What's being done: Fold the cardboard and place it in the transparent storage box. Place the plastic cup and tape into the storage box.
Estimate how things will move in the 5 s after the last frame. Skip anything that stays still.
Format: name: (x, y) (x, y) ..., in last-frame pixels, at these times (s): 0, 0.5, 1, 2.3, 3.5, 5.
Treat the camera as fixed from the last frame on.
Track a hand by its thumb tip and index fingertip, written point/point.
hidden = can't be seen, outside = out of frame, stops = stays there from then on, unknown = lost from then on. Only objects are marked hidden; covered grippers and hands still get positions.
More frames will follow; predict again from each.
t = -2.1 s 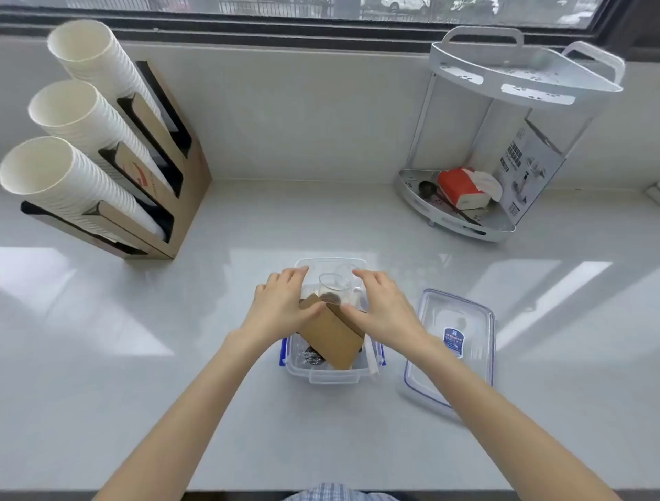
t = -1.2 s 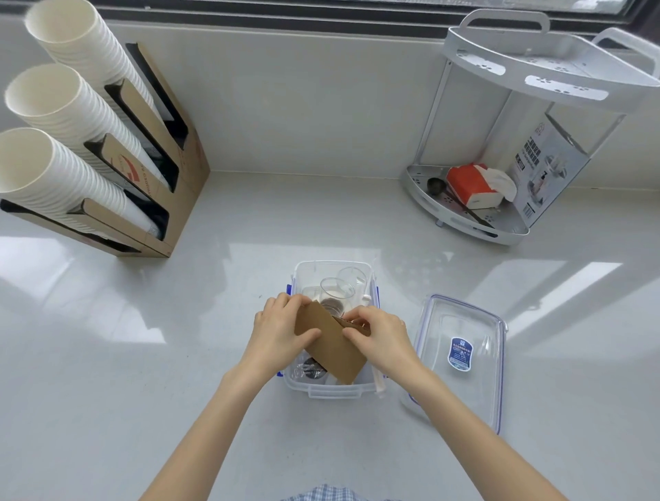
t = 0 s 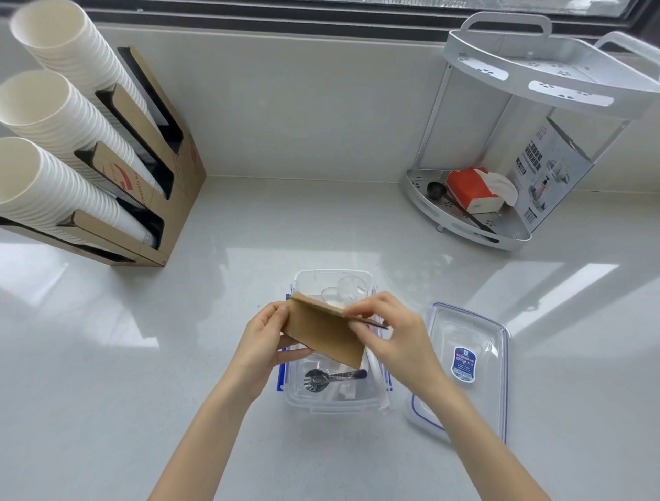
brown cardboard sleeves: (326, 330) (317, 324) (326, 317) (294, 331) (299, 348) (296, 361)
stack of clear plastic cups: (334, 296) (334, 296) (334, 296) (334, 296) (334, 306) (317, 325)
left hand: (285, 303)/(306, 305) (309, 315)/(315, 308) (310, 312)/(315, 300) (300, 316)/(300, 302) (304, 337)/(294, 324) (324, 334)/(313, 298)
right hand: (347, 324)/(339, 317) (323, 356)/(319, 335) (338, 320)/(339, 303) (300, 345)/(283, 338) (333, 314)/(325, 315) (353, 299)/(342, 284)

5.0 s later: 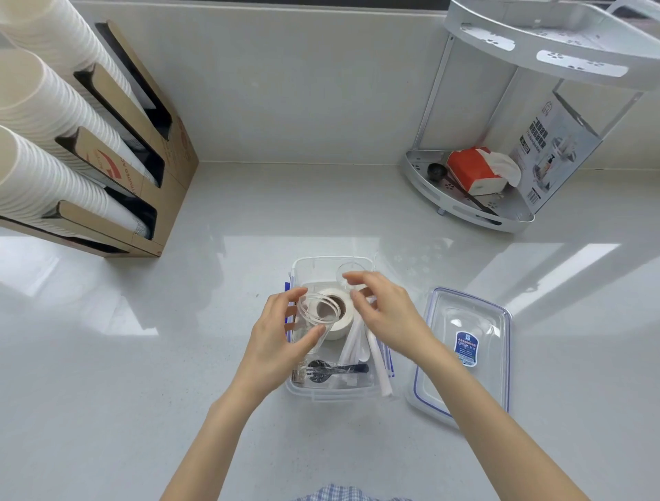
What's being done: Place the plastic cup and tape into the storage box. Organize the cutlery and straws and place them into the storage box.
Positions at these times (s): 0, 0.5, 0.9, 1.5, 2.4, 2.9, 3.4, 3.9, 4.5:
stack of clear plastic cups: (317, 313) (312, 312) (319, 312) (324, 315) (294, 309) (296, 312) (293, 308) (300, 301) (322, 341)
single clear plastic cup: (353, 277) (351, 276) (341, 260) (328, 312) (294, 304) (298, 307) (293, 302) (299, 295) hidden
white tape roll: (332, 312) (332, 312) (332, 312) (332, 312) (329, 304) (318, 286) stops
wrapped black plastic cutlery: (335, 370) (335, 370) (335, 370) (335, 370) (335, 370) (335, 370) (326, 367) (364, 310) (372, 313)
left hand: (324, 323)/(312, 287) (319, 322)/(306, 285) (325, 321)/(313, 286) (335, 330)/(327, 289) (298, 308)/(282, 278) (301, 310)/(284, 280) (294, 303)/(276, 273) (305, 289)/(285, 261) (327, 372)/(323, 344)
right hand: (353, 286)/(342, 271) (357, 287)/(345, 282) (353, 264)/(342, 260) (329, 323)/(313, 315) (340, 313)/(326, 304) (330, 302)/(318, 289) (320, 371)/(309, 361) (362, 292)/(359, 296) (372, 288)/(368, 295)

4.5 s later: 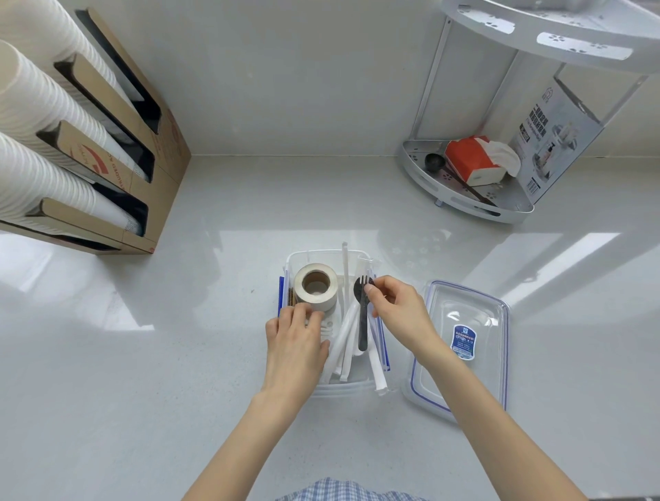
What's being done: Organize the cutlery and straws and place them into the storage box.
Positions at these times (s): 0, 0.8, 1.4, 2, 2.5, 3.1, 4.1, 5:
stack of clear plastic cups: (315, 339) (325, 354) stops
wrapped black plastic cutlery: (363, 311) (397, 298) (382, 312) (387, 312) (385, 303) (385, 272) (413, 241) (408, 259)
bunch of paper-wrapped straws: (352, 333) (358, 318) (357, 325) (365, 324) (353, 320) (326, 307) (308, 301) (362, 309)
white plastic spoon: (358, 345) hidden hidden hidden hidden (338, 318) (377, 284) (411, 312)
left hand: (323, 368)/(318, 340) (369, 308)/(347, 291) (372, 314)/(364, 313) (378, 316)/(373, 317) (360, 300)/(373, 300) (350, 282)/(359, 284) (316, 254)/(333, 264) (385, 303)/(382, 323)
right hand: (367, 283)/(363, 290) (406, 273)/(400, 274) (389, 291)/(385, 296) (392, 293)/(387, 297) (393, 277)/(386, 283) (359, 240)/(362, 254) (403, 202)/(396, 227) (372, 228)/(355, 236)

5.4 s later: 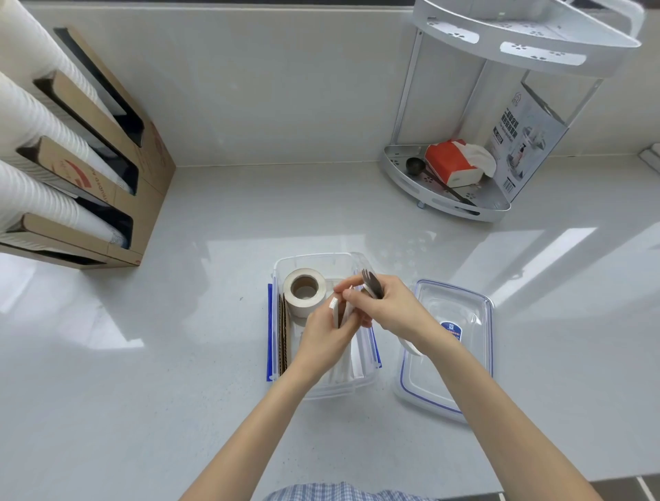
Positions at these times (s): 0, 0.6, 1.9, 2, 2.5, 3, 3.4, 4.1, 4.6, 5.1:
wrapped black plastic cutlery: (378, 293) (367, 293) (407, 276) (406, 276) (405, 283) (405, 283) (390, 280) (368, 274) (337, 314) (327, 293)
white plastic spoon: (405, 339) hidden (425, 333) (424, 336) (419, 337) (391, 327) (362, 316) (329, 293) (315, 282) (312, 274)
left hand: (363, 302)/(374, 295) (358, 312)/(369, 294) (353, 302)/(358, 301) (355, 305)/(355, 303) (359, 285)/(355, 290) (358, 284)/(352, 282) (367, 312)/(378, 320) (333, 297)/(352, 301) (330, 291)/(353, 294) (325, 296)/(338, 287)
right hand: (341, 288)/(333, 292) (341, 298)/(342, 305) (379, 266)/(371, 272) (379, 267)/(371, 272) (376, 271)/(368, 273) (387, 257)/(373, 259) (380, 250)/(364, 250) (354, 276)/(341, 265) (326, 332)/(317, 277) (339, 295)/(341, 270)

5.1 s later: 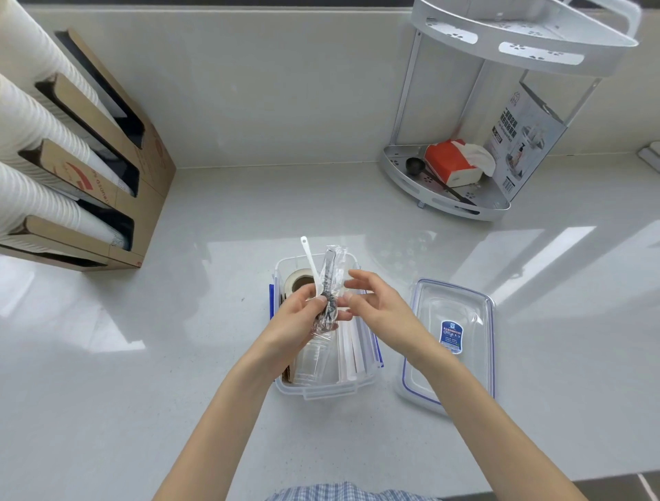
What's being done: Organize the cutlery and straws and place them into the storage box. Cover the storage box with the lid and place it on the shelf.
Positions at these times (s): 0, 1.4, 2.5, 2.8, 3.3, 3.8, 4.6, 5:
wrapped black plastic cutlery: (329, 293) (342, 331) (344, 339) stops
white plastic spoon: (313, 275) (339, 334) (337, 354) (337, 354) (337, 354) (337, 354) hidden hidden
clear lid with blue trim: (451, 342) (451, 342) (451, 342) (451, 342) (452, 342) (463, 316) (328, 317) (323, 314)
left hand: (327, 296)/(339, 287) (343, 289)/(354, 315) (350, 299)/(365, 295) (417, 319)/(425, 312) (442, 347)/(413, 335) (439, 317)/(434, 304) (290, 338)/(304, 327) (283, 333)/(277, 306)
right hand: (341, 295)/(342, 271) (352, 334)/(345, 334) (416, 309)/(407, 300) (465, 333)/(463, 314) (490, 362)/(500, 366) (496, 330)/(499, 323) (372, 320)/(375, 297) (366, 317)/(369, 291)

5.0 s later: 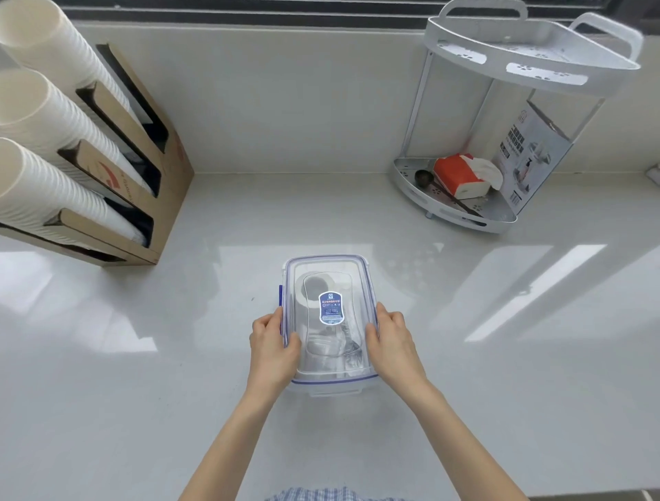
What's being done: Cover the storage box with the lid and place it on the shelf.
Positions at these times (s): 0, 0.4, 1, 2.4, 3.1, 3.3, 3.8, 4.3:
stack of clear plastic cups: (321, 345) (321, 345) (321, 345) (321, 345) (321, 345) (321, 345) (321, 348) (335, 335)
white tape roll: (316, 288) (316, 288) (316, 288) (316, 288) (316, 288) (316, 288) (315, 292) (329, 280)
wrapped black plastic cutlery: (350, 342) (350, 342) (350, 342) (350, 342) (350, 342) (350, 342) (349, 345) (366, 332)
clear lid with blue trim: (331, 314) (330, 314) (330, 314) (330, 314) (330, 314) (331, 314) (331, 317) (347, 304)
clear storage box with blue latches: (330, 327) (330, 327) (330, 327) (330, 327) (330, 327) (330, 328) (331, 331) (346, 320)
left hand: (292, 331)/(287, 305) (294, 329)/(284, 301) (295, 314)/(285, 298) (298, 314)/(262, 295) (292, 312)/(280, 295) (293, 311)/(278, 294) (297, 324)/(289, 314) (307, 314)/(315, 319)
right hand: (373, 318)/(377, 294) (367, 320)/(375, 301) (363, 306)/(376, 303) (367, 303)/(376, 290) (368, 302)/(377, 289) (366, 302)/(376, 288) (366, 324)/(371, 328) (385, 314)/(385, 323)

